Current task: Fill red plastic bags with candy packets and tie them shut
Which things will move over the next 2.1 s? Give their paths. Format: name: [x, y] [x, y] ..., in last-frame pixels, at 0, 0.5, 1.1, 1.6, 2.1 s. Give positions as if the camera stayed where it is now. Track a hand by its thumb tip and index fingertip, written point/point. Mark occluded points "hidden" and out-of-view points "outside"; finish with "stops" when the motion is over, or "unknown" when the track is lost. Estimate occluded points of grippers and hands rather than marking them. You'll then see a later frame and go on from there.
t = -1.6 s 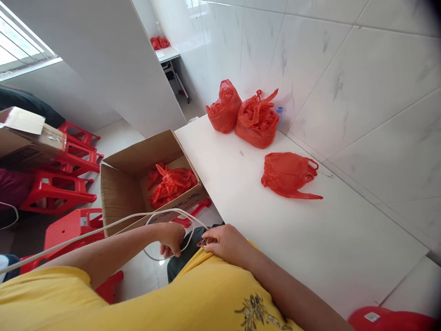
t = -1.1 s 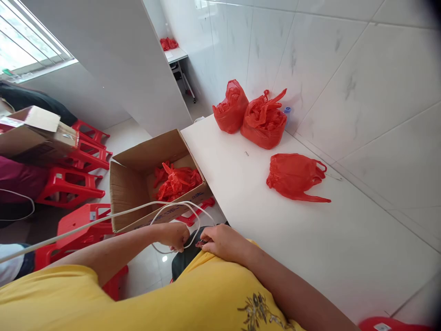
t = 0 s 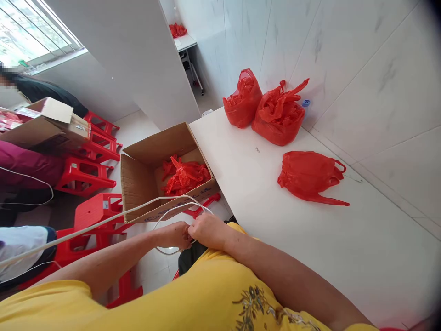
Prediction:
left hand: [187, 246]/[184, 246] [188, 240]/[187, 237] [195, 230]/[195, 228] unknown
right hand: [194, 234]/[196, 236] [196, 235]/[198, 230] [203, 225]/[206, 223] [207, 225]/[204, 226] [202, 236]/[206, 223]

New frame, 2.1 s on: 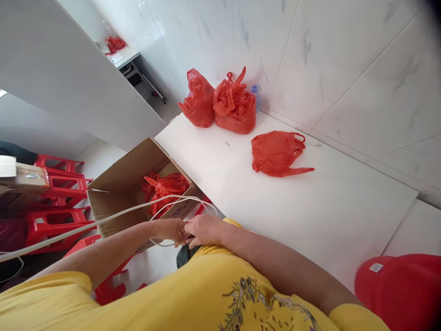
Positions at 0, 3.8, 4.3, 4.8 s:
left hand: [183, 244]/[183, 246] [205, 190]/[199, 190] [204, 261]/[206, 251] [192, 241]/[190, 235]
right hand: [188, 249]/[190, 234] [195, 258]/[192, 253] [217, 250]/[215, 242] [219, 238]/[222, 232]

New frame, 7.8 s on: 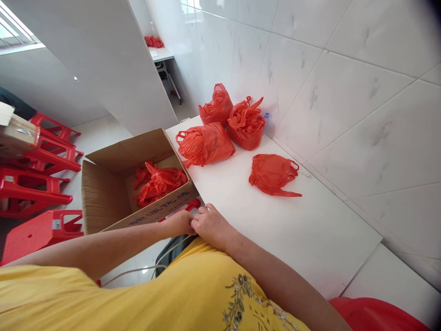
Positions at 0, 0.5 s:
left hand: [196, 232]/[190, 232] [197, 229]/[205, 222]
right hand: [196, 228]/[197, 226] [211, 231]/[211, 229]

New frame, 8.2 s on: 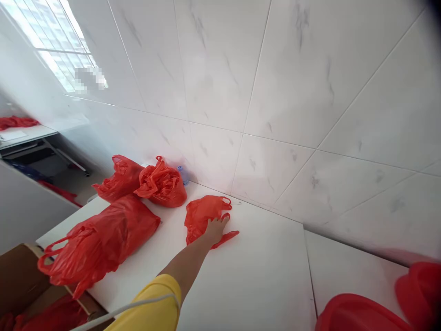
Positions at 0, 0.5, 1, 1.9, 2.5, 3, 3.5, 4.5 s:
red plastic bag: [203, 217] [221, 258] [237, 297] [236, 303] [236, 308] [272, 328] [282, 309] [254, 321]
red candy packets: hidden outside outside outside [255, 323] hidden hidden hidden
left hand: [228, 233]/[228, 220] [235, 250]/[228, 252] outside [204, 307]/[207, 320] [191, 307]/[201, 321] [211, 305]/[217, 315] [222, 290]/[228, 301] [218, 300]/[216, 296]

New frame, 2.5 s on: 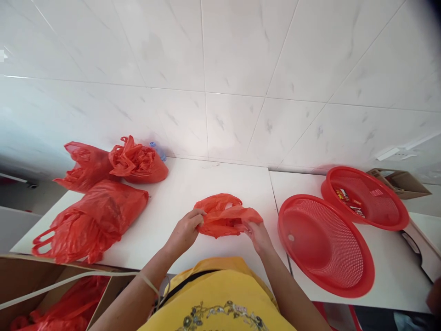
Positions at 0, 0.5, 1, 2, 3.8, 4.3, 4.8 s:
red plastic bag: [224, 219] [245, 215] [248, 200] [237, 223] [238, 204] [233, 217] [236, 203]
small wrapped candy: [291, 237] [291, 237] [291, 237] [291, 237] hidden [275, 212] hidden
left hand: [192, 227]/[201, 231] [205, 219]/[211, 221] [210, 206]/[215, 209] [209, 210]/[207, 209] [225, 201]/[219, 200] [222, 206]/[223, 192] [219, 199]/[227, 184]
right hand: [246, 216]/[246, 211] [276, 204]/[290, 190] unknown

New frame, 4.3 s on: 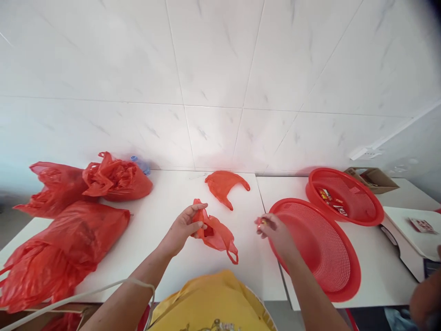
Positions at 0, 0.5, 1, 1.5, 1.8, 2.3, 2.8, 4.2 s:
red plastic bag: [215, 234] [219, 217] [208, 225] [207, 217] [208, 217] [216, 218] [216, 220] [220, 229]
left hand: [203, 222]/[205, 207] [197, 217]/[206, 199] [182, 223]/[187, 212] [179, 211]/[183, 198] [187, 215]/[192, 202] [190, 202]/[188, 206] [210, 203]/[211, 202] [217, 219]/[215, 221]
right hand: [260, 226]/[260, 223] [221, 210]/[224, 199] [235, 232]/[243, 216] [234, 203]/[234, 211] [234, 199]/[235, 207] [250, 197]/[248, 198] [223, 198]/[221, 194] [228, 215]/[225, 214]

